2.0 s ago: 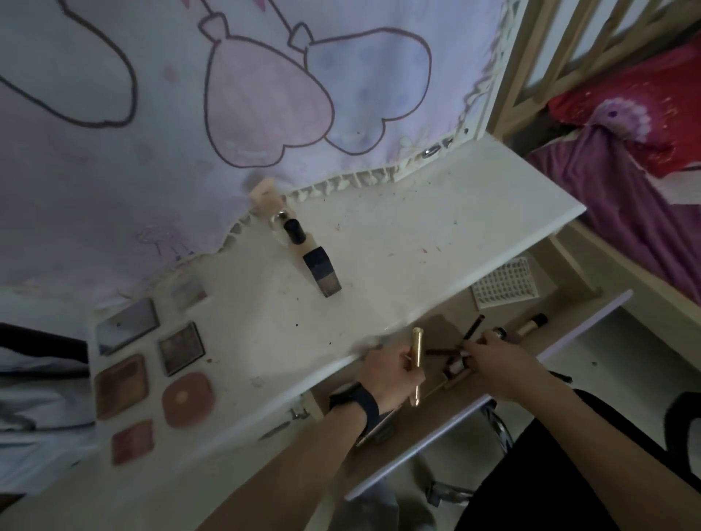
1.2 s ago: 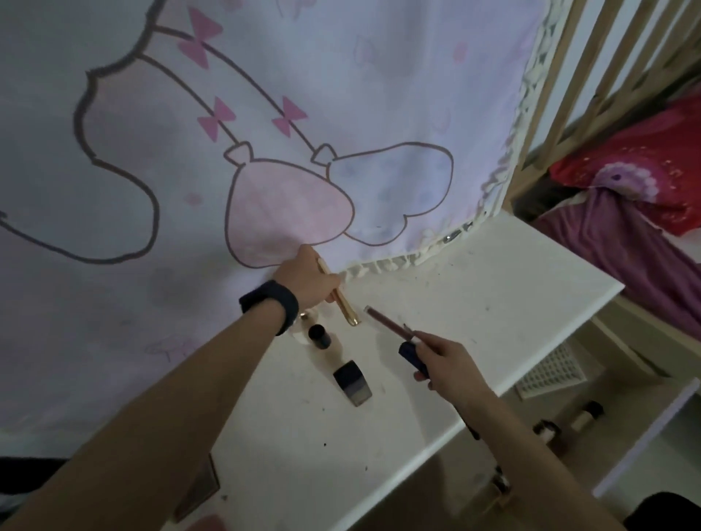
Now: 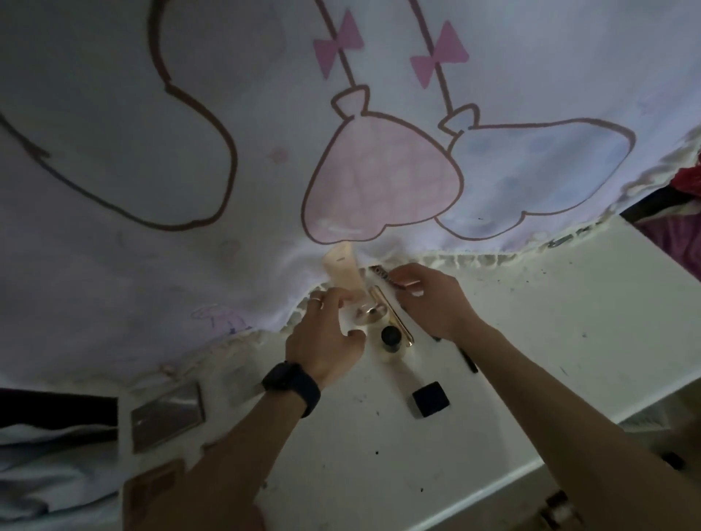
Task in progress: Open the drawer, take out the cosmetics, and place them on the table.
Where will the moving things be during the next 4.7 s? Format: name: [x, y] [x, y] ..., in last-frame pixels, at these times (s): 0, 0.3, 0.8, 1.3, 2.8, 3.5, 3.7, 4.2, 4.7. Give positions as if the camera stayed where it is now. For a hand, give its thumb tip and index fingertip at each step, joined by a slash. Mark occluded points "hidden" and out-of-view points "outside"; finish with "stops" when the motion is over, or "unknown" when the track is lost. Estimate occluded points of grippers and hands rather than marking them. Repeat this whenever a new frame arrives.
navy tube and dark makeup pencils: [424, 318] [422, 322] [422, 322] [422, 322] [422, 322] [416, 307] [423, 309] [406, 313] [399, 308]
peach squeeze tube: [343, 266] [343, 266] [331, 288] [325, 289] stops
round jar with silver lid: [371, 315] [358, 310] [324, 320] [337, 325] hidden hidden hidden [335, 325] [335, 325]
left hand: [358, 331]/[356, 301] [359, 319]/[353, 297] [320, 325]/[315, 309] [335, 331]/[333, 311] [339, 333]/[340, 321] [396, 291]/[413, 279] [406, 323]/[429, 305] [395, 290]/[411, 287] [494, 317]/[500, 317]
right hand: [403, 291]/[391, 277] [373, 278]/[370, 267] [327, 305]/[318, 275] [325, 307]/[329, 293] [454, 340]/[468, 318] [457, 328]/[467, 315] [461, 319]/[457, 309] [440, 323]/[425, 303] [533, 415]/[524, 396]

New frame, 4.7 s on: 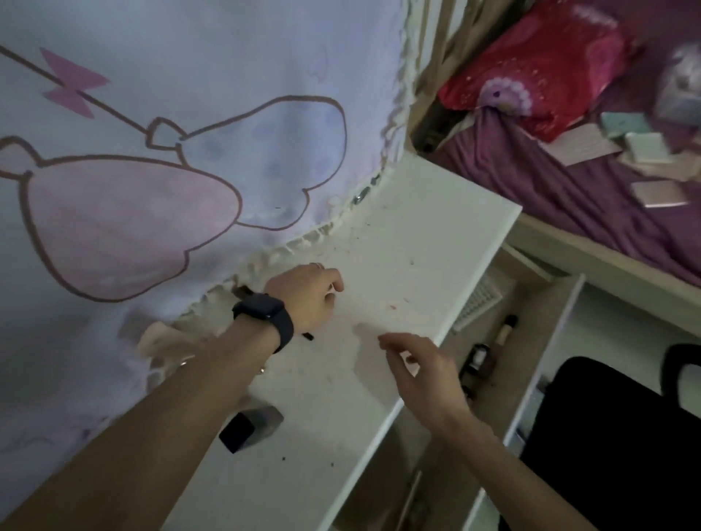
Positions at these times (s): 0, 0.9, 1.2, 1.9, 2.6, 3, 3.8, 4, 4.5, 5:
black eyeliner and small vial: hidden [473, 371] [469, 373] [467, 394] [311, 312] [279, 303] [296, 322] stops
pink lip gloss tube: hidden hidden hidden [495, 358] [326, 284] [288, 287] stops
thin silver and gold makeup pencils: [410, 498] [410, 498] [410, 498] [410, 498] [410, 498] hidden hidden hidden [427, 487] [433, 436]
left hand: [331, 287]/[339, 283] [464, 396]/[453, 384] [463, 401]/[443, 391] [480, 405]/[464, 385] [292, 300]/[291, 304] [255, 305]/[249, 287] [449, 430]/[449, 422] [416, 487]/[410, 474] [415, 496]/[409, 481] [434, 443]/[431, 435]
right hand: [389, 352]/[376, 341] [492, 373]/[482, 343] [487, 372]/[484, 349] [520, 372]/[492, 361] [316, 278]/[331, 285] [305, 304]/[277, 277] [509, 421]/[496, 414] [489, 403]/[470, 388] [471, 395]/[474, 377] [474, 404]/[482, 406]

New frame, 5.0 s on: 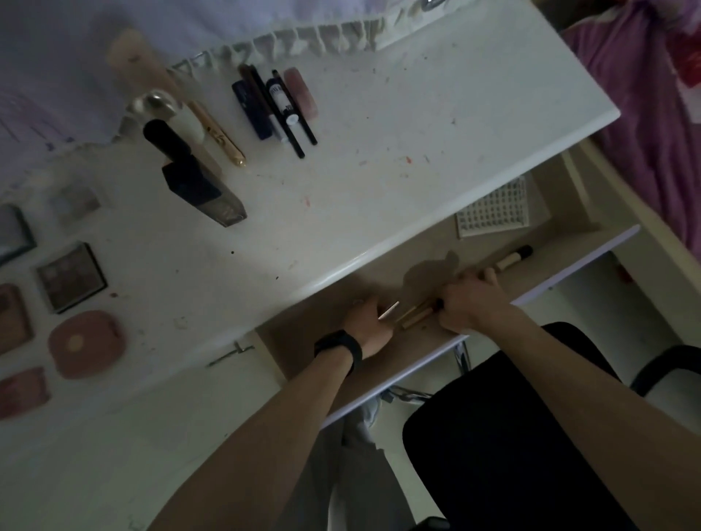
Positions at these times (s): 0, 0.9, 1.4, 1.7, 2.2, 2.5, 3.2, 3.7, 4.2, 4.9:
thin silver and gold makeup pencils: [387, 312] [419, 308] [354, 134] [345, 124] [346, 77] [313, 91] stops
peach concealer stick and small vial: [427, 312] [488, 278] [441, 204] [401, 159] [367, 98] [342, 102] [334, 94] [328, 92] [341, 77] [341, 77]
left hand: [384, 321]/[385, 315] [426, 314]/[419, 318] [369, 127]/[364, 132] [347, 108]/[340, 111] [314, 51]/[310, 37] [292, 82]/[288, 67] [296, 90]/[293, 69] [291, 93]/[294, 67] [434, 236]/[442, 225] [340, 362]/[336, 364]
right hand: [441, 304]/[448, 312] [490, 272]/[482, 297] [441, 192]/[429, 199] [398, 142]/[396, 154] [362, 80]/[368, 100] [329, 75]/[334, 89] [320, 102]/[327, 69] [340, 89]/[327, 64] [474, 275]/[467, 271] [491, 281]/[499, 258]

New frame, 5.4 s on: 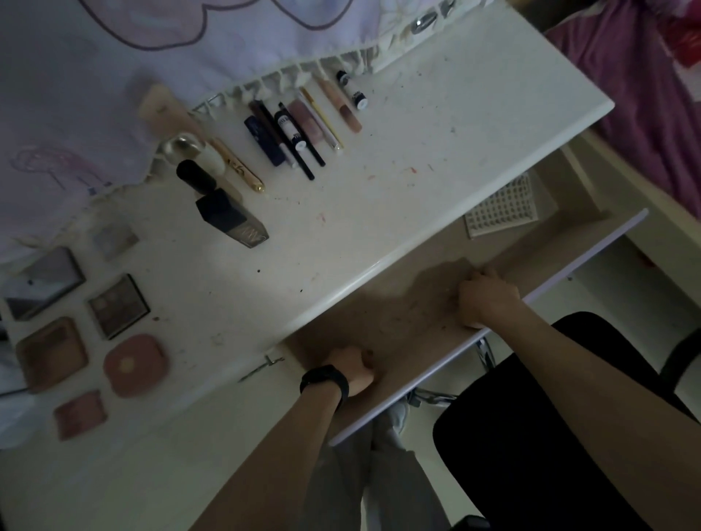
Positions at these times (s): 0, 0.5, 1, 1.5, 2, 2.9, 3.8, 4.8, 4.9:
small clear plastic case: hidden [413, 300] [401, 208] [356, 147] [318, 94] [315, 100] [323, 110] stops
beige concealer tube with black cap: hidden [459, 295] [423, 224] [364, 93] [368, 87] [356, 93] [363, 94] stops
false eyelash tray: [501, 206] [501, 206] [501, 206] [501, 206] [501, 206] [501, 206] [501, 206] [484, 260] [491, 262]
left hand: [375, 368]/[372, 369] [408, 293]/[417, 281] [393, 201]/[391, 185] [327, 151]/[311, 103] [337, 132]/[330, 98] [335, 141]/[322, 112] [471, 282]/[494, 247] [461, 289]/[464, 237] [467, 283]/[469, 254]
right hand: [464, 302]/[467, 296] [451, 288]/[447, 274] [409, 213]/[417, 204] [349, 92]/[357, 83] [360, 88]/[364, 92] [360, 98]/[353, 87] [525, 294]/[527, 280] [528, 291]/[522, 279] [528, 292]/[522, 281]

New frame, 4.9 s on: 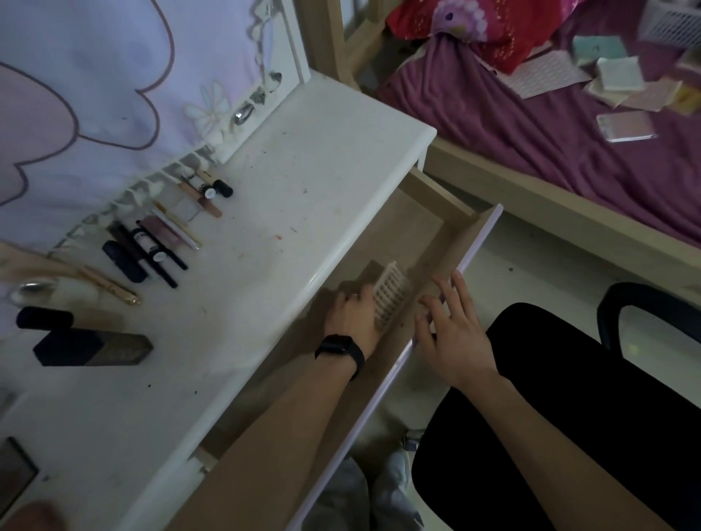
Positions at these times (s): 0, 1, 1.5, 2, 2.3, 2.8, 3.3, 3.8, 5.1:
false eyelash tray: [389, 293] [320, 174] [301, 151] [299, 143] [299, 135] stops
drawer with lilac front: [383, 345] [383, 345] [383, 345] [383, 345] [383, 345] [383, 345] [383, 345] [384, 346] [328, 305]
left hand: [376, 320]/[370, 292] [282, 267]/[267, 225] [282, 266]/[266, 225] [281, 266]/[265, 225] [281, 266]/[264, 223] [281, 266]/[264, 224] [275, 269]/[264, 237] [284, 293]/[271, 253] [315, 326]/[273, 250]
right hand: [423, 314]/[421, 302] [328, 175]/[338, 190] [292, 164]/[325, 146] [289, 183]/[307, 155] [285, 176]/[303, 144] [287, 172]/[304, 138] [387, 281]/[403, 259] [418, 338]/[385, 345] [333, 298]/[343, 285]

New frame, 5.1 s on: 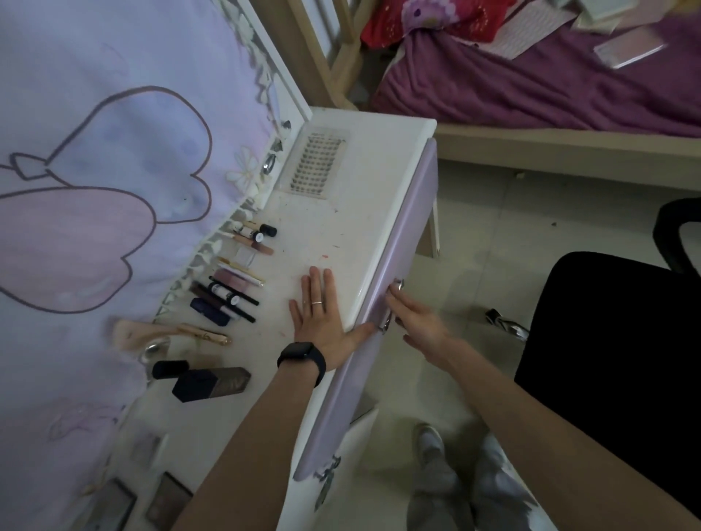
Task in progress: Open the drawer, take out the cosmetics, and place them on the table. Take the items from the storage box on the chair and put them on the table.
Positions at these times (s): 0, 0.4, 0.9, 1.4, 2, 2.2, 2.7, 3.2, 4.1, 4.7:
drawer with lilac front: [383, 301] [425, 280] [425, 280] hidden hidden hidden hidden hidden hidden hidden
left hand: [378, 322]/[324, 268] [427, 323]/[420, 298] unknown
right hand: [387, 294]/[391, 282] [572, 383]/[553, 342] unknown

